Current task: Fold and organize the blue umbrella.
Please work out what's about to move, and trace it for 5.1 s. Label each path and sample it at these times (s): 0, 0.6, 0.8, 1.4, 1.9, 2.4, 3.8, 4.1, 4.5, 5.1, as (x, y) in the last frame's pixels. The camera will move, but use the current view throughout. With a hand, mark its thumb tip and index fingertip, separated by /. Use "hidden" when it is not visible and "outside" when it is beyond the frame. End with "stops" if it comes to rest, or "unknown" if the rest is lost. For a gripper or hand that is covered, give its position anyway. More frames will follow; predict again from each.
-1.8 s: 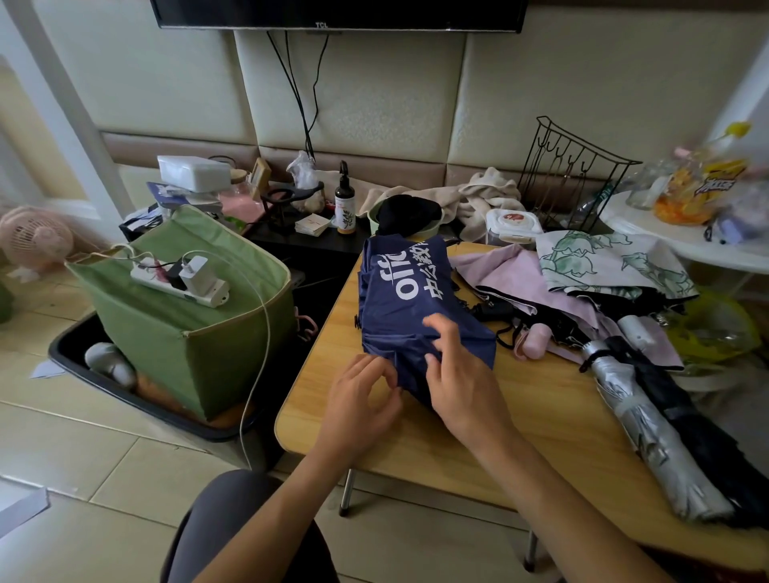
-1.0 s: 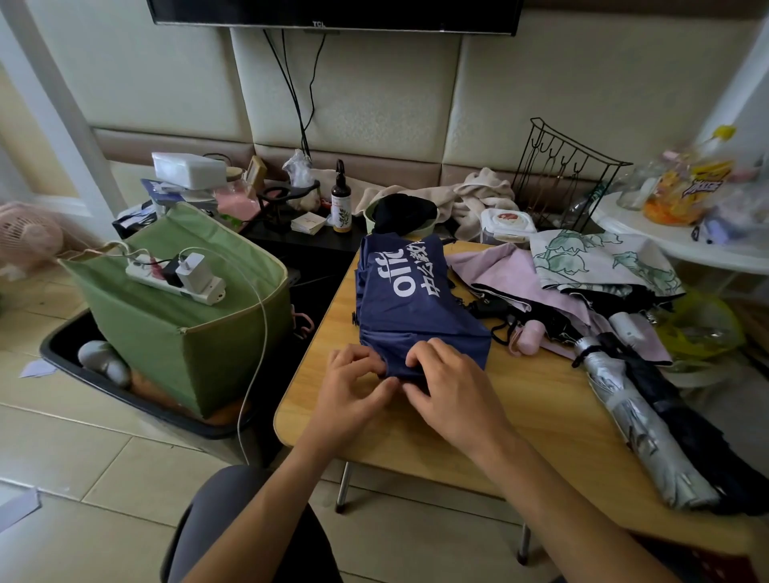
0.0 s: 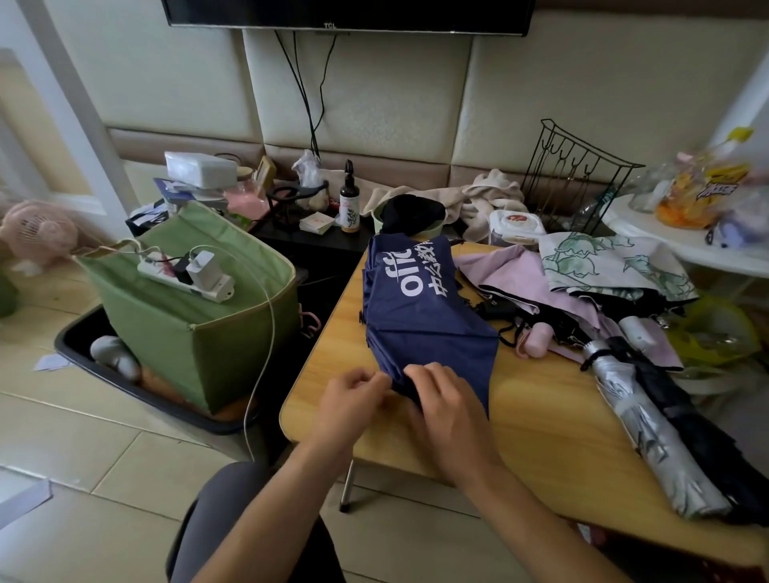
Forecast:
navy blue folding umbrella: (421, 322) (421, 306) (423, 323) (421, 330) (432, 341) (432, 354) (428, 332) (427, 341) (431, 341) (437, 355)
left hand: (386, 378)/(388, 384) (399, 309)/(412, 324) (394, 333)/(403, 345) (369, 317)/(402, 340) (365, 290)/(396, 325) (371, 270)/(391, 301) (379, 353)/(373, 374) (377, 367)/(367, 397) (371, 373)/(385, 391) (382, 435)/(375, 433)
right hand: (409, 401)/(410, 374) (409, 358)/(402, 351) (396, 353)/(400, 358) (471, 325)/(463, 298) (486, 322)/(470, 301) (492, 342)/(469, 318) (413, 406)/(423, 409) (468, 351)/(474, 378) (476, 378)/(492, 357) (467, 460)/(465, 441)

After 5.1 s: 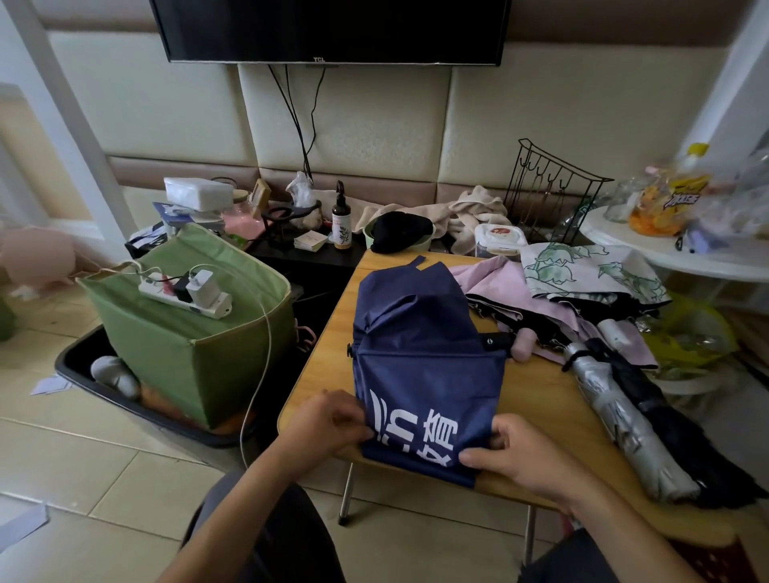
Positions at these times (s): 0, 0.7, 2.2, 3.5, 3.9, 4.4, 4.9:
navy blue folding umbrella: (424, 358) (422, 354) (413, 352) (414, 357) (414, 356) (414, 352) (411, 346)
left hand: (375, 435)/(368, 435) (375, 416)/(366, 432) (367, 428)/(362, 445) (369, 448)/(373, 460) (399, 437)/(396, 409) (370, 371)/(364, 365) (341, 344)/(388, 364)
right hand: (455, 456)/(453, 439) (477, 417)/(491, 418) (383, 356)/(382, 355) (388, 356)/(381, 352) (384, 358)/(379, 349) (391, 381)/(388, 363) (408, 377)/(403, 381)

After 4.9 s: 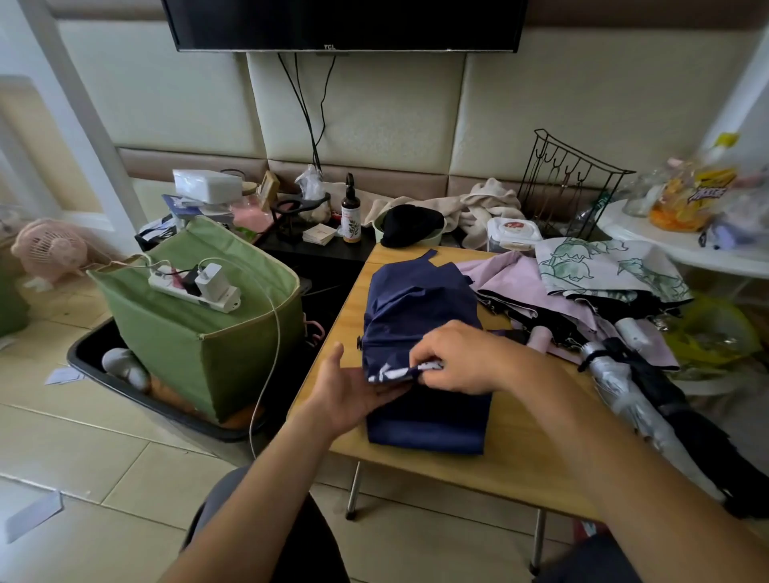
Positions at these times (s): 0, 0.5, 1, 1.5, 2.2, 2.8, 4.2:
left hand: (352, 340)/(399, 361) (385, 392)/(379, 382) (422, 416)/(407, 387) (431, 422)/(408, 371) (386, 358)/(398, 366) (402, 369)/(373, 358) (442, 409)/(432, 362)
right hand: (420, 376)/(415, 380) (404, 418)/(407, 359) (422, 410)/(414, 379) (453, 294)/(453, 307) (442, 384)/(439, 374) (454, 370)/(451, 380) (474, 376)/(498, 360)

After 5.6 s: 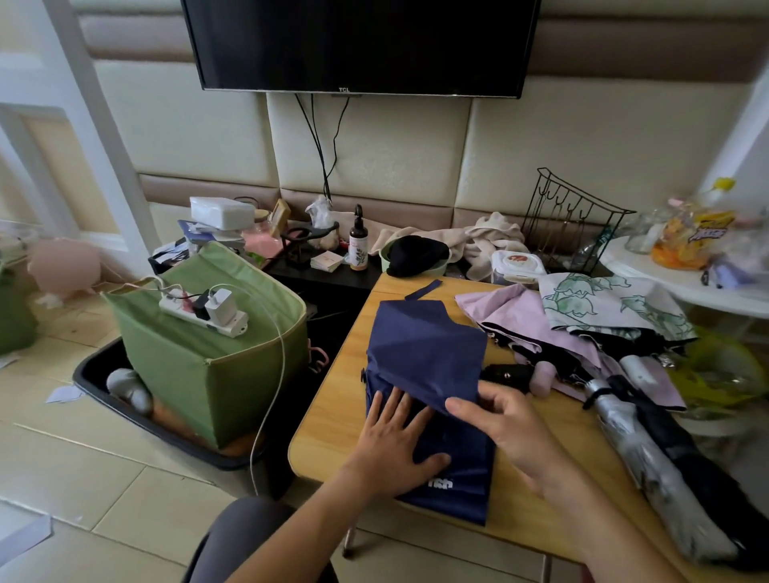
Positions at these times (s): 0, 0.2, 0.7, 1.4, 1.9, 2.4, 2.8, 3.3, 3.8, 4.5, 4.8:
left hand: (452, 449)/(435, 394) (400, 415)/(403, 385) (392, 389)/(392, 380) (396, 395)/(386, 415) (390, 422)/(381, 429) (445, 399)/(444, 355) (457, 435)/(448, 393) (457, 435)/(450, 385) (397, 395)/(406, 386) (395, 393)/(381, 397) (380, 407)/(385, 396)
right hand: (450, 402)/(441, 390) (465, 427)/(458, 434) (472, 430)/(513, 461) (475, 446)/(485, 457) (484, 439)/(492, 455) (474, 456)/(496, 470) (481, 342)/(473, 336) (428, 310)/(450, 306) (459, 404)/(447, 397) (472, 419)/(475, 430) (473, 423)/(479, 442)

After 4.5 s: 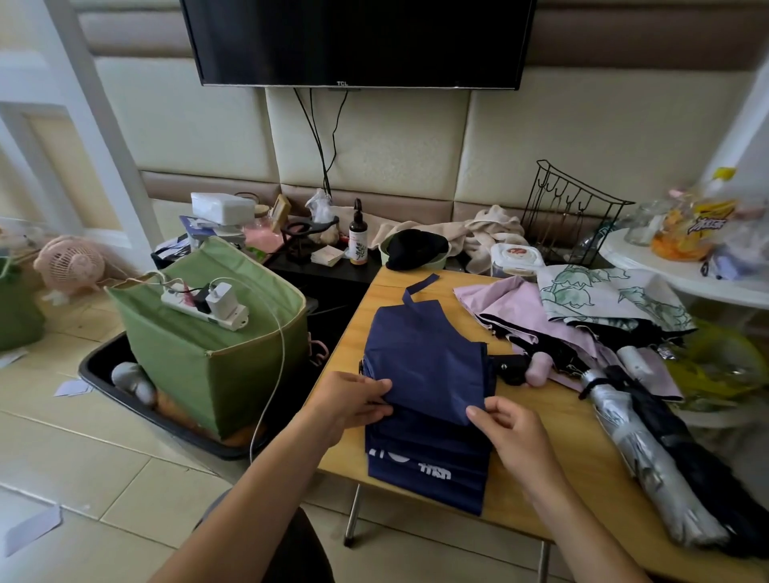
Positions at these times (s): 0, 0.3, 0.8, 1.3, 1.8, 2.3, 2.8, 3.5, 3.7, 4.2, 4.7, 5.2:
left hand: (391, 383)/(378, 386) (376, 396)/(382, 386) (372, 403)/(395, 391) (385, 389)/(385, 407) (383, 386)/(380, 399) (448, 385)/(446, 349) (456, 403)/(446, 356) (422, 372)/(424, 360) (358, 349)/(383, 369) (389, 406)/(391, 397) (381, 405)/(379, 400) (405, 401)/(397, 397)
right hand: (467, 408)/(470, 418) (468, 411)/(474, 431) (467, 414)/(475, 431) (473, 408)/(472, 418) (479, 414)/(479, 410) (464, 435)/(477, 413) (447, 317)/(450, 324) (439, 348)/(449, 341) (451, 418)/(462, 413) (437, 426)/(446, 416) (445, 432)/(445, 435) (445, 433)/(447, 434)

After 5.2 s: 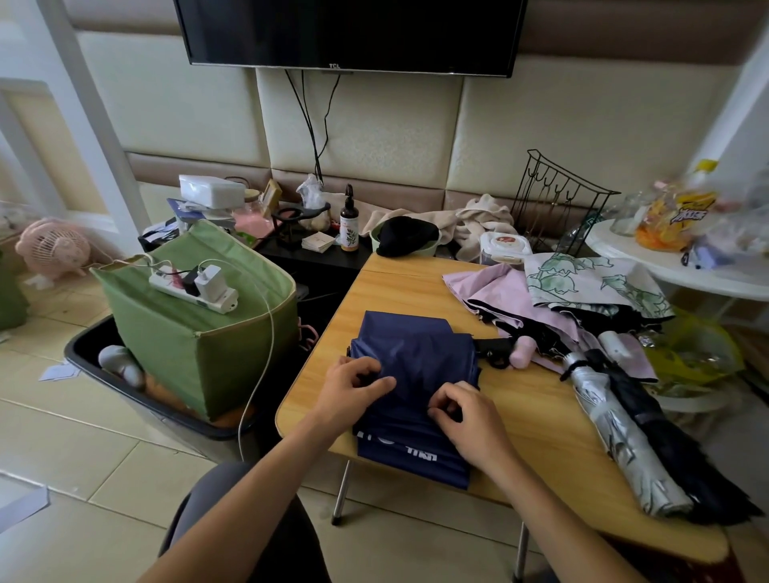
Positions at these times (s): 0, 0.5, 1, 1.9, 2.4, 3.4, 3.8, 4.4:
navy blue folding umbrella: (413, 382) (413, 383) (415, 381) (415, 384) (416, 385) (418, 391) (411, 396) (413, 417)
left hand: (391, 380)/(384, 376) (362, 373)/(355, 371) (379, 401)/(392, 391) (383, 401)/(390, 395) (411, 381)/(408, 343) (393, 384)/(353, 320) (386, 371)/(382, 355) (392, 401)/(373, 397)
right hand: (430, 412)/(432, 412) (429, 413)/(427, 397) (421, 469)/(418, 465) (392, 564)/(385, 570) (413, 506)/(412, 511) (413, 372)/(411, 358) (420, 361)/(403, 353) (417, 375)/(410, 365)

